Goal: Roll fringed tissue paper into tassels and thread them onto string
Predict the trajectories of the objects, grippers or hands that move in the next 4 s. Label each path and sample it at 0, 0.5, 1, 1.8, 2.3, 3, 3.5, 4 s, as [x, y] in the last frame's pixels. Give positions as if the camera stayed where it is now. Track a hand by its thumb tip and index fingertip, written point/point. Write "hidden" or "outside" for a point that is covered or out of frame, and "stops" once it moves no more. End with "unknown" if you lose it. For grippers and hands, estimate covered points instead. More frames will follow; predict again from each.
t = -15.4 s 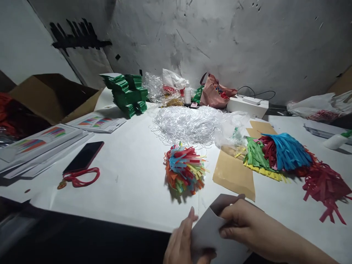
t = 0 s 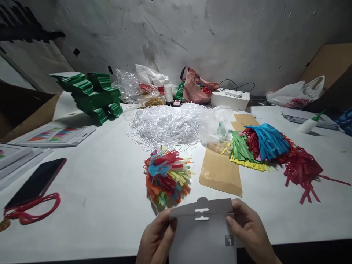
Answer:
white cardboard packaging sleeve: [202, 236] [203, 244] [204, 253] [204, 255] [204, 251] [205, 248] stops
right hand: [226, 215]/[220, 214] [227, 220]/[212, 217] [207, 218]/[196, 209] [210, 220]/[198, 206] [212, 216]/[197, 203] [210, 215]/[198, 202] [210, 214]/[202, 207] [211, 214]/[203, 206]

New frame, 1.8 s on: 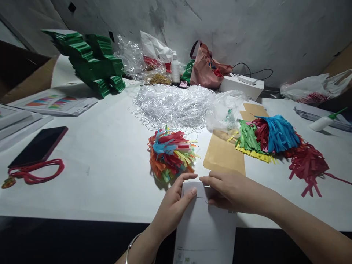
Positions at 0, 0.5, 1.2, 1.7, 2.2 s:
left hand: [198, 187]/[196, 177] [198, 185]/[197, 180] [197, 185]/[198, 184] stops

